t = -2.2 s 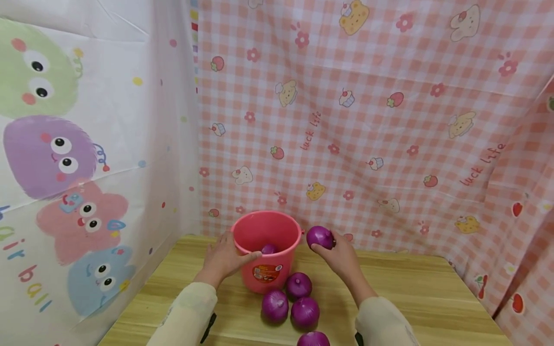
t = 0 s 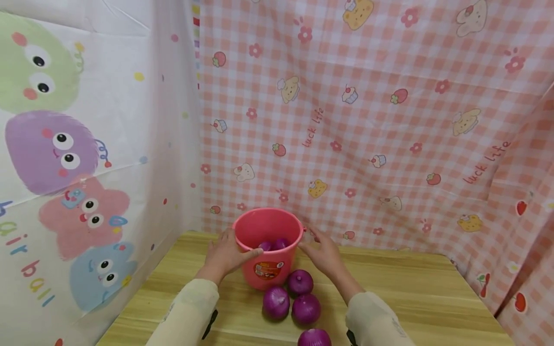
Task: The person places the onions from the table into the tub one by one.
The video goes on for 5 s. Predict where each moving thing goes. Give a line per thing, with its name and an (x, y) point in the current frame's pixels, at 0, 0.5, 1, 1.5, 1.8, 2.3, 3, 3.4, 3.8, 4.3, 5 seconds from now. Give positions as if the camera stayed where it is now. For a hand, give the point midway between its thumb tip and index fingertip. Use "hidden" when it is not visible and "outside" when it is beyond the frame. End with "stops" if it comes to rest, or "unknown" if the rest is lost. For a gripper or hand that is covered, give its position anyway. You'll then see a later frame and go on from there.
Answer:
purple onion: (314, 339) (314, 339) (314, 339) (314, 339) (314, 339) (314, 339) (313, 338) (312, 337) (309, 334) (306, 314) (304, 280)
right hand: (301, 231) (308, 248) (312, 273) (316, 303) (317, 316) (317, 327) (314, 332) (313, 332) (309, 324) (305, 303) (305, 270)

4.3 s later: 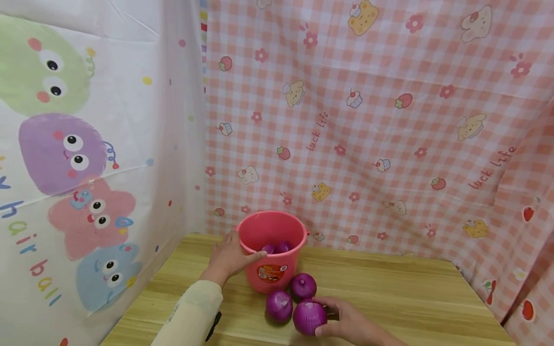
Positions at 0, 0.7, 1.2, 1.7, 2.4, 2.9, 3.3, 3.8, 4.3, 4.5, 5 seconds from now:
purple onion: (310, 317) (308, 284) (300, 255) (295, 235) (280, 244) hidden hidden hidden hidden hidden hidden
right hand: (309, 306) (309, 273) (299, 248) (292, 229) (283, 227) (288, 229) (290, 230) (300, 237) (306, 249) (306, 259) (306, 281)

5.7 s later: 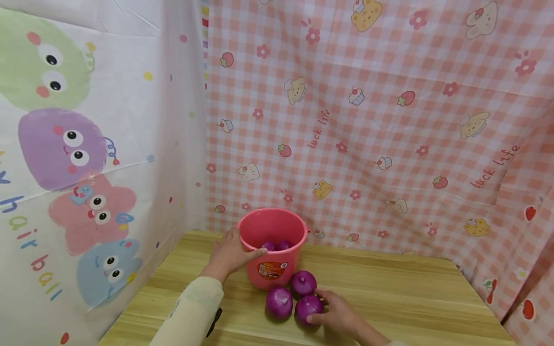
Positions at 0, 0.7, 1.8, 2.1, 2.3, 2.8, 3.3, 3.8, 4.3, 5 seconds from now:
purple onion: (309, 310) (310, 310) (312, 273) (314, 262) (315, 255) (310, 237) (300, 227) (286, 225) (275, 229) (261, 238)
right hand: (307, 297) (308, 301) (310, 265) (312, 256) (313, 248) (308, 231) (298, 222) (285, 219) (278, 222) (285, 223)

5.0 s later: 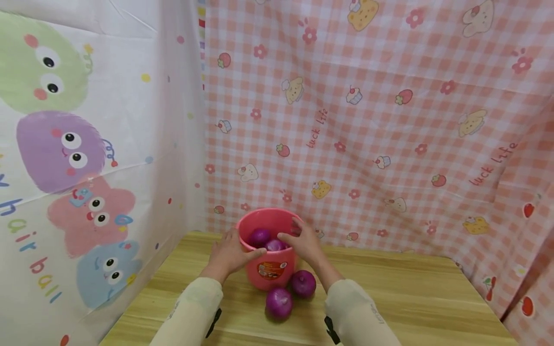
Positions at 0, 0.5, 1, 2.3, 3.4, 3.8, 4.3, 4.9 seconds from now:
purple onion: (303, 284) (303, 284) (303, 284) (303, 284) (303, 283) (307, 279) (313, 267) (321, 252)
right hand: (284, 222) (297, 223) (308, 232) (304, 271) (303, 275) (306, 272) (311, 261) (320, 247)

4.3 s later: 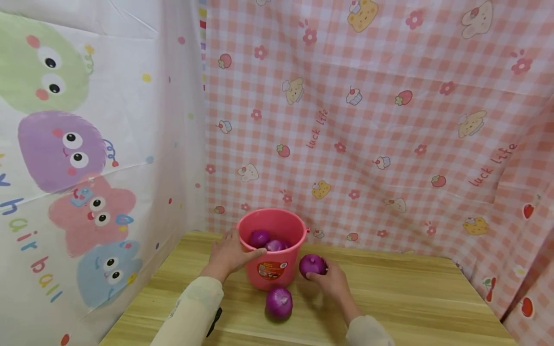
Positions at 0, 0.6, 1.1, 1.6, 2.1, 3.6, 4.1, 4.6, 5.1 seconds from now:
purple onion: (313, 267) (321, 253) (323, 235) (313, 220) (292, 219) (254, 242) stops
right hand: (311, 261) (320, 248) (321, 230) (310, 216) (291, 214) (299, 222) (306, 230) (308, 243) (303, 259)

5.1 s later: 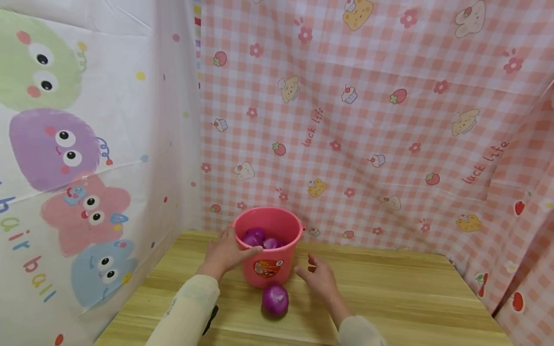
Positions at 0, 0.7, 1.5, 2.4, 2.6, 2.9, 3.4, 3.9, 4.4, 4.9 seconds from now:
purple onion with pale patch: (275, 300) (275, 300) (275, 300) (282, 286) (286, 280) (294, 269) (303, 257) (308, 246) (307, 236) (298, 227)
right hand: (299, 257) (286, 276) (272, 291) (279, 278) (282, 271) (291, 263) (300, 249) (303, 240) (304, 229) (296, 220)

